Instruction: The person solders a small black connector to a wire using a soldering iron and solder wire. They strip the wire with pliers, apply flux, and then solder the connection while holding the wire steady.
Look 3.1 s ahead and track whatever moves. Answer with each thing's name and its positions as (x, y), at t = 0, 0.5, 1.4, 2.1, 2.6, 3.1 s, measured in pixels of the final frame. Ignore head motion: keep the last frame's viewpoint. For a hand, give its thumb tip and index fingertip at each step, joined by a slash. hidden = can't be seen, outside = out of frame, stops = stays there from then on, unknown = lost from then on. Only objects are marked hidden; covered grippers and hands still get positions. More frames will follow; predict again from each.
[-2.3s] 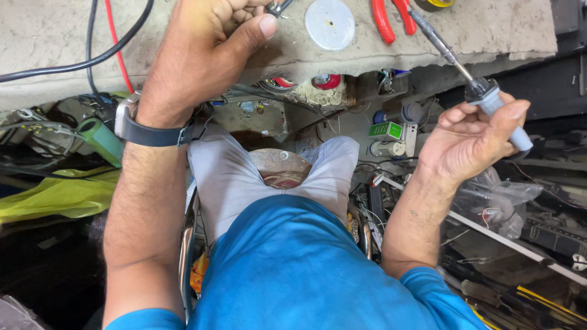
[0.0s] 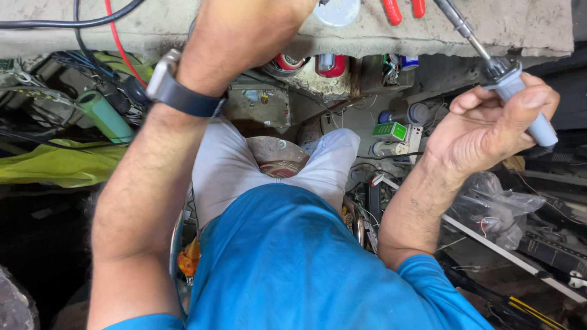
soldering iron with grey-blue handle: (498, 71) (464, 50) (448, 34) (450, 36) (445, 30) (443, 18)
left hand: (288, 1)/(282, 10) outside/(307, 0) outside unknown
right hand: (541, 105)/(510, 93) (494, 64)/(499, 60) (475, 42)/(492, 39) (472, 62)/(495, 46) (468, 57)/(488, 39) (470, 44)/(492, 23)

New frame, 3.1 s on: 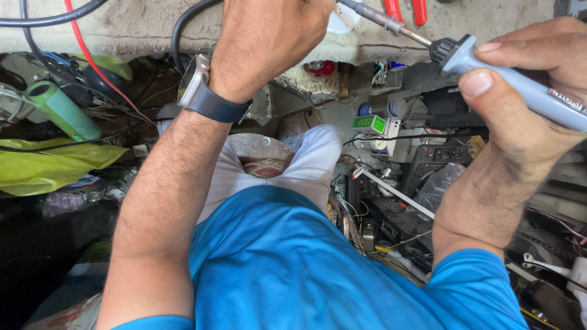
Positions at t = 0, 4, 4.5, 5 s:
soldering iron with grey-blue handle: (451, 54) (425, 90) (468, 100) (518, 102)
right hand: (476, 83)/(495, 64) (434, 114)/(461, 94) (496, 124)/(507, 107) (558, 136)/(535, 121)

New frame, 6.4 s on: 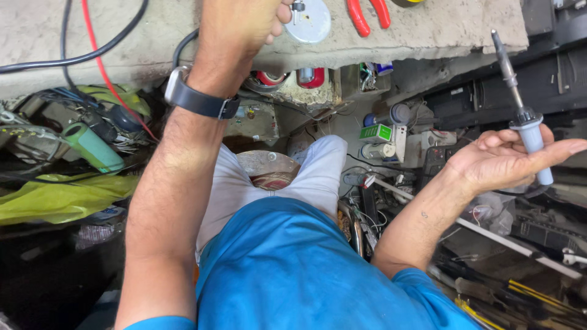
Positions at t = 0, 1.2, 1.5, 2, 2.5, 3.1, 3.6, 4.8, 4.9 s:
soldering iron with grey-blue handle: (525, 117) (458, 60) stops
black cable with small black connector: (298, 6) (300, 4) (302, 5) (306, 11) (321, 8) (301, 15) (294, 12) stops
left hand: outside/(284, 3) outside/(290, 3) outside/(283, 13) outside/(289, 16) (282, 4)/outside (269, 25)/(267, 18) (259, 29)/(266, 12) (259, 22)/(262, 14) (266, 21)/(263, 12)
right hand: (577, 149)/(529, 138) (445, 75)/(428, 75) (404, 76)/(409, 77) (297, 35)/outside (311, 22)/outside (296, 27)/(309, 6) (304, 25)/(312, 4) (301, 17)/(306, 10) (302, 18)/(307, 13)

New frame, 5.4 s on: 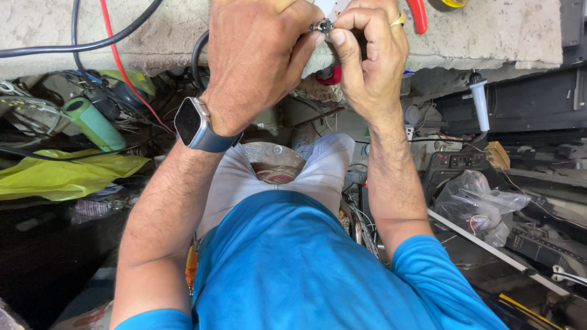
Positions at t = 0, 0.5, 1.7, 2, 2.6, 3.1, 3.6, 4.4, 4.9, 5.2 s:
black cable with small black connector: (325, 26) (324, 23) (312, 10) (314, 11) (315, 15) (313, 15) (312, 17) (313, 17) (320, 23) (321, 33)
left hand: (315, 41)/(305, 30) (313, 36)/(308, 4) (318, 33)/(313, 18) (321, 35)/(312, 22) (320, 35)/(315, 15) (314, 34)/(314, 15) (311, 33)/(309, 17) (306, 35)/(303, 20) (302, 38)/(303, 31) (302, 46)/(300, 41)
right hand: (333, 28)/(342, 27) (455, 33)/(459, 36) (350, 22)/outside (329, 16)/outside (341, 18)/outside (360, 11)/outside (329, 13)/outside (329, 18)/outside (331, 23)/(350, 5) (350, 34)/(367, 23)

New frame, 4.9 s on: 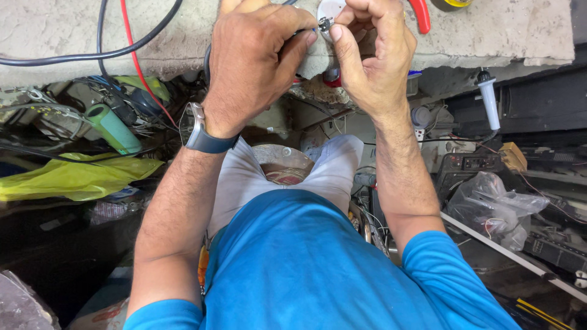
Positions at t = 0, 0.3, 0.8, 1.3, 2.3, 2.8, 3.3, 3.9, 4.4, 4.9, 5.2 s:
black cable with small black connector: (324, 24) (325, 33) (318, 39) (311, 41) (322, 31) (323, 36) (323, 28) (316, 37) (320, 39) (316, 34) (311, 30)
left hand: (307, 39)/(307, 32) (307, 47)/(305, 41) (304, 51)/(302, 42) (297, 47)/(295, 40) (307, 35)/(302, 23) (305, 42)/(303, 34) (302, 40)/(307, 19) (290, 40)/(302, 31) (300, 49)/(296, 45) (300, 43)/(312, 29) (293, 41)/(295, 31)
right hand: (335, 24)/(352, 6) (353, 34)/(368, 22) (318, 42)/(317, 27) (316, 48)/(322, 32) (316, 43)/(323, 24) (322, 43)/(327, 27) (325, 37)/(332, 20) (323, 39)/(324, 39) (326, 51)/(330, 30) (326, 38)/(315, 28) (325, 34)/(313, 26)

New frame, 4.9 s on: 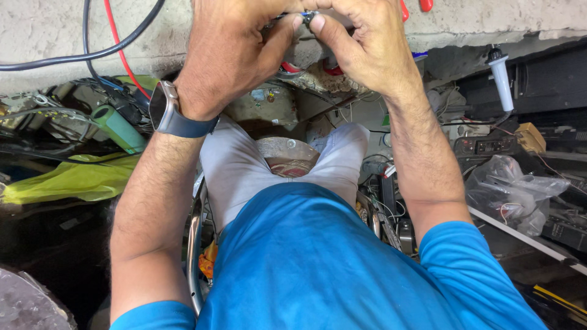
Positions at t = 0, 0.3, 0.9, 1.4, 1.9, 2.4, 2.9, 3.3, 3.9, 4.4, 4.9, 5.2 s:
left hand: (290, 27)/(301, 11) (284, 26)/(284, 15) (280, 29)/(278, 27) (289, 25)/(284, 22) (290, 23)/(290, 18) (286, 26)/(289, 19) (283, 26)/(286, 14) (276, 28)/(279, 21) (268, 48)/(270, 45) (292, 40)/(291, 25) (294, 43)/(304, 19) (284, 22)/(275, 15)
right hand: (318, 20)/(306, 9) (318, 16)/(304, 8) (313, 16)/(301, 10) (315, 17)/(305, 10) (315, 14)/(311, 12) (315, 17)/(311, 16) (332, 10)/(336, 9) (493, 287)/(485, 254) (365, 58)/(363, 56) (331, 36)/(334, 28) (315, 35)/(321, 28) (342, 27)/(348, 17)

